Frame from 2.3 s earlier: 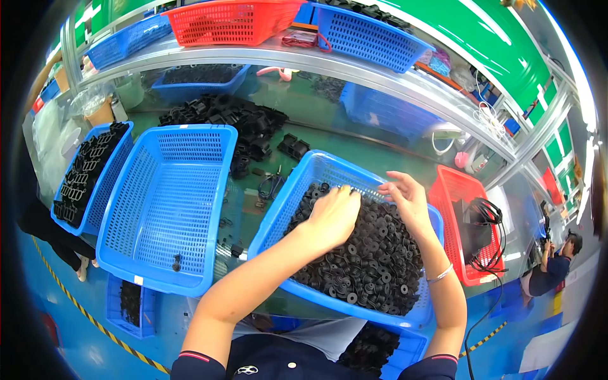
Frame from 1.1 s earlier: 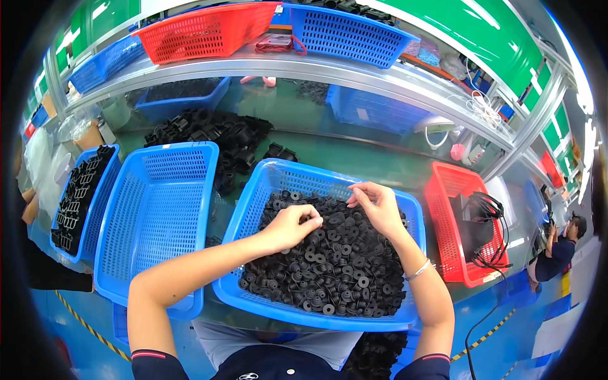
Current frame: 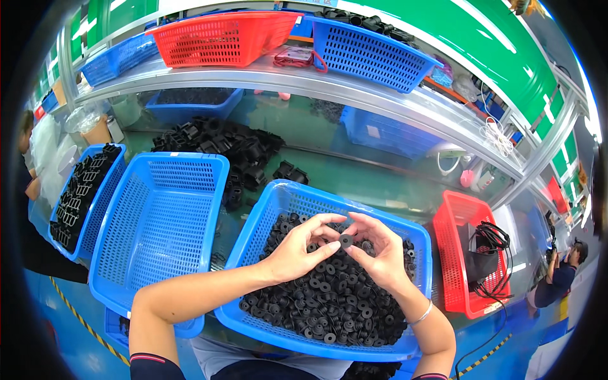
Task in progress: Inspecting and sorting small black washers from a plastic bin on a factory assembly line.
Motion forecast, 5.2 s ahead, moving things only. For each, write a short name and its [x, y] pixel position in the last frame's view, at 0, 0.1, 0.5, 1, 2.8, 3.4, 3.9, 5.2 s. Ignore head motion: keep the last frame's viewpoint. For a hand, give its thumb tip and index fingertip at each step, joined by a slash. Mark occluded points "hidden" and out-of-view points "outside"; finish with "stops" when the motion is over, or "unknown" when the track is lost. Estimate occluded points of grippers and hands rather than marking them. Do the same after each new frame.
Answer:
left hand: [338, 246]/[342, 220] [337, 248]/[341, 220] [340, 254]/[355, 235] [338, 242]/[343, 243] [331, 221]/[336, 235] [335, 225]/[325, 240] [342, 244]/[343, 238] [338, 234]/[335, 244]
right hand: [347, 249]/[350, 214] [346, 251]/[349, 215] [349, 245]/[349, 214] [349, 246]/[343, 231] [355, 243]/[344, 237] [358, 232]/[347, 238] [355, 231]/[343, 242] [337, 257]/[335, 251]

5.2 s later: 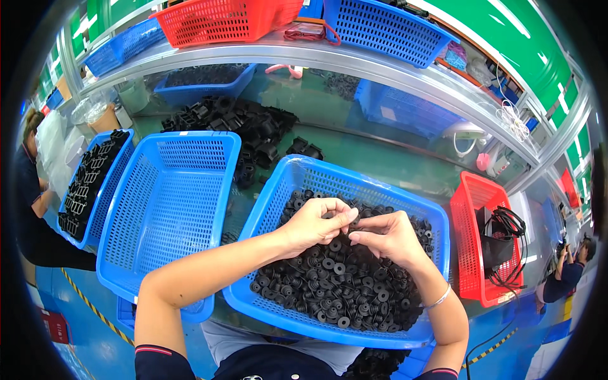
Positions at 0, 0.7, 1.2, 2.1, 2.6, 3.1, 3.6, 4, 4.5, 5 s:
handful of small black washers: [359, 227] [370, 226] [362, 236] [369, 248] [371, 235] [368, 245] [331, 222] [351, 238] [349, 237] [333, 220]
left hand: [355, 211]/[351, 222] [350, 203]/[349, 213] [363, 227]/[357, 229] [355, 248]/[367, 239] [349, 205]/[359, 217] [359, 249]/[363, 237] [337, 191]/[337, 212] [356, 248]/[364, 228] [356, 243]/[365, 226] [350, 208]/[353, 205]
right hand: [354, 236]/[351, 230] [376, 202]/[366, 228] [366, 206]/[356, 240] [379, 196]/[346, 241] [389, 189]/[351, 226] [380, 195]/[345, 238] [396, 191]/[346, 212] [393, 193]/[342, 215] [402, 189]/[348, 207] [398, 192]/[349, 209]

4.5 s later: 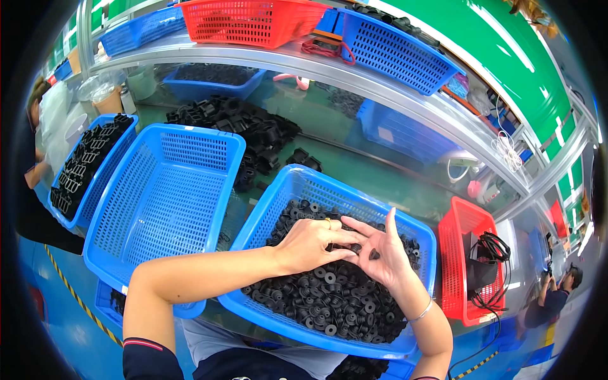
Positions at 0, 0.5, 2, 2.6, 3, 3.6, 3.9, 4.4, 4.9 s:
handful of small black washers: [344, 248] [331, 230] [184, 223] [178, 221] stops
handful of small black washers: hidden hidden hidden [354, 244] [366, 243] [366, 247] [361, 243] [371, 255] [377, 253]
left hand: [348, 255]/[359, 239] [347, 221]/[349, 218] [191, 241]/[190, 210] [331, 218]/[335, 207] [345, 238]/[352, 225] [336, 217]/[349, 231] [341, 221]/[350, 221] [334, 213]/[335, 229] [347, 232]/[336, 232]
right hand: [397, 208]/[343, 221] [392, 211]/[344, 223] [314, 283]/[322, 246] [338, 254]/[336, 241] [353, 245]/[343, 229] [358, 238]/[344, 230] [349, 244]/[343, 239] [357, 240]/[342, 237] [370, 223]/[343, 229]

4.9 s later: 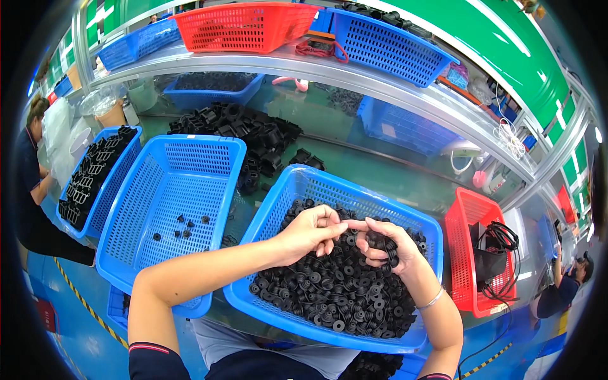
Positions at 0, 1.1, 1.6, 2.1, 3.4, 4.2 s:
handful of small black washers: [381, 247] [369, 254] [372, 250] [372, 252] [365, 263] [363, 264]
left hand: [349, 228]/[339, 228] [352, 237]/[353, 236] [341, 217]/[345, 231] [348, 226]/[345, 236] [351, 235]/[350, 233] [352, 261]/[360, 246]
right hand: [372, 218]/[346, 225] [360, 217]/[344, 244] [369, 211]/[343, 237] [366, 215]/[339, 239] [359, 217]/[334, 250] [362, 213]/[339, 255]

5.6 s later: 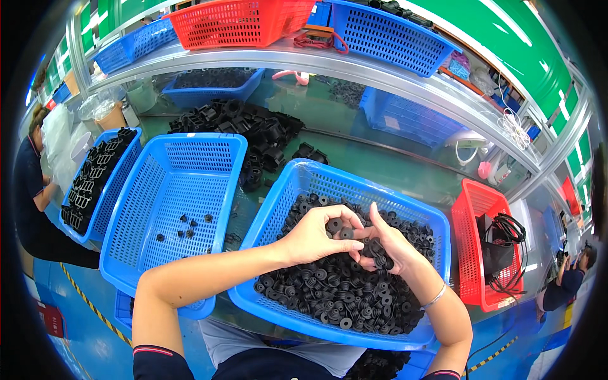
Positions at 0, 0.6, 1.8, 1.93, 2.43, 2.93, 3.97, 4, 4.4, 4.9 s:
handful of small black washers: [375, 253] [368, 266] [380, 233] [385, 243] [369, 262] [381, 245] [374, 252] [374, 251] [381, 240] [379, 236]
left hand: [361, 245]/[361, 230] [360, 257]/[362, 248] [353, 218]/[359, 217] [355, 225]/[363, 218] [359, 262]/[368, 251] [349, 216]/[347, 225] [362, 233]/[358, 239] [360, 225]/[356, 237] [348, 205]/[350, 228] [352, 210]/[353, 231]
right hand: [378, 203]/[346, 244] [368, 207]/[346, 247] [361, 221]/[357, 224] [375, 207]/[359, 221] [367, 210]/[340, 237] [377, 204]/[357, 227] [373, 206]/[346, 242] [374, 205]/[348, 240] [361, 227]/[356, 219] [359, 230]/[354, 221]

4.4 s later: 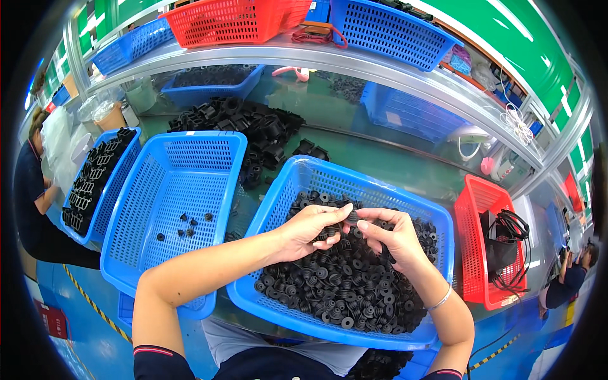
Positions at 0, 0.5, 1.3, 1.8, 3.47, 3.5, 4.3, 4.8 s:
handful of small black washers: [382, 237] [380, 233] [380, 250] [376, 256] [382, 247] [381, 247] [378, 258] [378, 245]
left hand: [348, 202]/[350, 226] [352, 208]/[353, 228] [357, 253]/[359, 237] [358, 252]/[367, 237] [351, 211]/[351, 228] [351, 210]/[351, 227] [359, 245]/[361, 240] [350, 211]/[347, 229]
right hand: [362, 224]/[356, 216] [360, 228]/[355, 219] [383, 198]/[347, 231] [377, 202]/[343, 232] [386, 196]/[347, 227] [387, 195]/[348, 226] [378, 200]/[341, 233] [402, 197]/[354, 217]

